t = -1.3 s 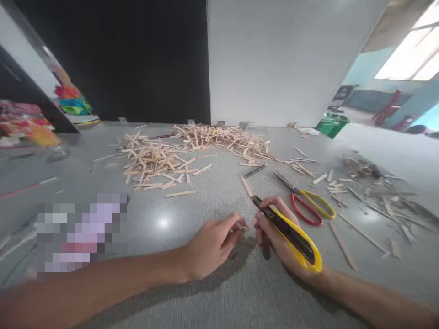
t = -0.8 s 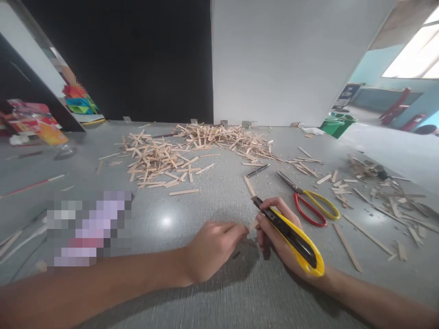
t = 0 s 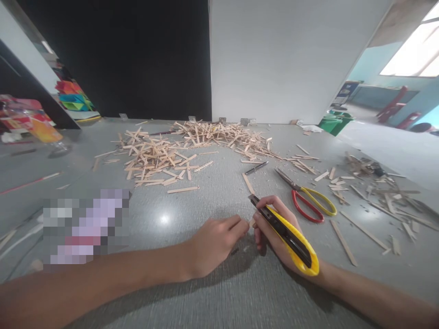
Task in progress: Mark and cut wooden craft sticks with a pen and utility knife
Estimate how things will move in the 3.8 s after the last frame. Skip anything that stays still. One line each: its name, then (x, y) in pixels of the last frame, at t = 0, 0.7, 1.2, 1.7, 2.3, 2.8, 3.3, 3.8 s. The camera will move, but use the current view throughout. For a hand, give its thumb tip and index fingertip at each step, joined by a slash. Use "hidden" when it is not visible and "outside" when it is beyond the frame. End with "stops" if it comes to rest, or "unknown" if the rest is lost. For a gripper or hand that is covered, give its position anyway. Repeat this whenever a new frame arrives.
yellow and black utility knife: (286, 234) (294, 237) (292, 240) (287, 243) (289, 239) (290, 232) (275, 236) (254, 258)
marked wooden craft stick: (250, 225) (247, 219) (245, 220) (245, 223) (243, 221) (244, 217) (232, 212) (223, 193)
left hand: (236, 233)/(243, 238) (238, 225)/(241, 223) (231, 225)/(239, 231) (225, 229)/(237, 232) (226, 227)/(233, 235) (231, 221)/(235, 222) (234, 198)/(228, 209) (226, 180)/(223, 186)
right hand: (254, 213)/(258, 211) (259, 212)/(266, 211) (256, 217)/(262, 214) (253, 218)/(258, 216) (255, 214)/(259, 214) (258, 209)/(263, 206) (255, 213)/(247, 199) (295, 201)/(299, 198)

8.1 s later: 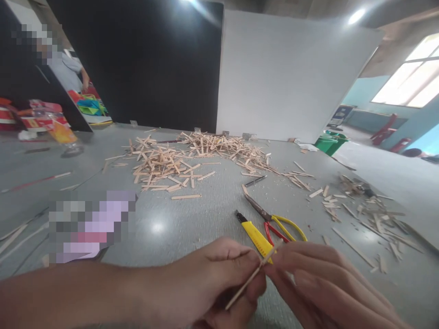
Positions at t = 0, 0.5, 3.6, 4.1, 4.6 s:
marked wooden craft stick: (255, 273) (264, 252) (264, 260) (270, 240) (272, 248)
left hand: (278, 251)/(252, 300) (265, 249)/(257, 277) (267, 263)/(238, 304) (253, 263)/(256, 277) unknown

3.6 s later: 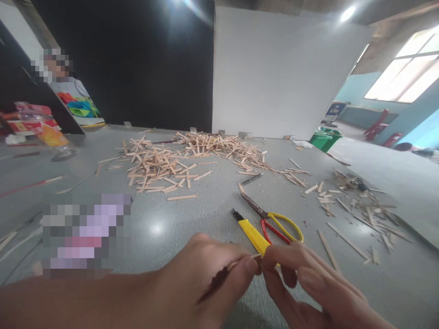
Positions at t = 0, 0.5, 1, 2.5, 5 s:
yellow and black utility knife: (254, 236) (254, 236) (254, 236) (256, 235) (346, 251)
marked wooden craft stick: (257, 258) (263, 238) (263, 245) (226, 213) (249, 220)
left hand: (259, 261)/(231, 303) (246, 261)/(248, 275) unknown
right hand: (271, 280)/(261, 288) (288, 242)/(282, 230) (284, 243)/(274, 246) (255, 233)/(254, 231) (311, 240)/(307, 214)

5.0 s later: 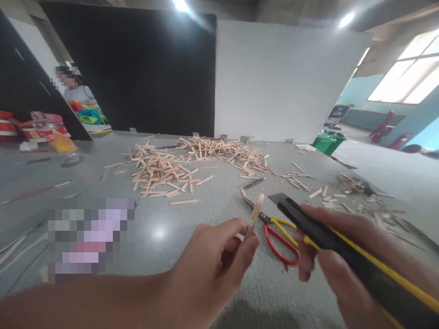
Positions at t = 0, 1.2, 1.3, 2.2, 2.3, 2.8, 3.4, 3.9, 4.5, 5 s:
yellow and black utility knife: (350, 259) hidden hidden (388, 267) (389, 267) (358, 277) (360, 267) (354, 272) (364, 278) (368, 273)
marked wooden craft stick: (252, 226) (263, 235) (262, 235) (261, 232) (262, 232) (258, 232) (260, 235) (258, 236) (264, 237) (277, 242)
left hand: (264, 238)/(253, 262) (257, 252)/(255, 273) (260, 253)/(253, 276) (273, 239)/(268, 271) (274, 240)/(269, 272) (273, 238)/(270, 269) (278, 241)/(269, 274) (279, 245)/(265, 274) (282, 247)/(276, 277) (261, 266)/(282, 254)

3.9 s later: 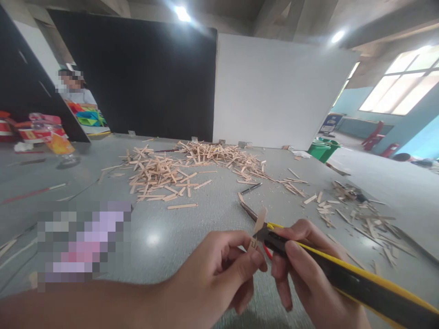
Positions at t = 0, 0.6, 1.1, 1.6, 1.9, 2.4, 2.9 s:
yellow and black utility knife: (343, 274) (349, 279) (354, 274) (353, 274) (346, 273) (334, 271) (327, 276)
marked wooden craft stick: (254, 240) (260, 241) (273, 246) (269, 252) (262, 252) (259, 240) (256, 245)
left hand: (274, 248)/(261, 278) (277, 250)/(271, 281) (257, 270)/(277, 257) (246, 257)/(258, 265) (265, 236)/(269, 279) (264, 239)/(258, 263) (262, 256)/(271, 269)
right hand: (287, 237)/(281, 250) (305, 241)/(293, 229) (286, 232)/(286, 236) (295, 233)/(298, 237) (288, 235)/(290, 237) (283, 237)/(282, 232) (277, 237)/(276, 234)

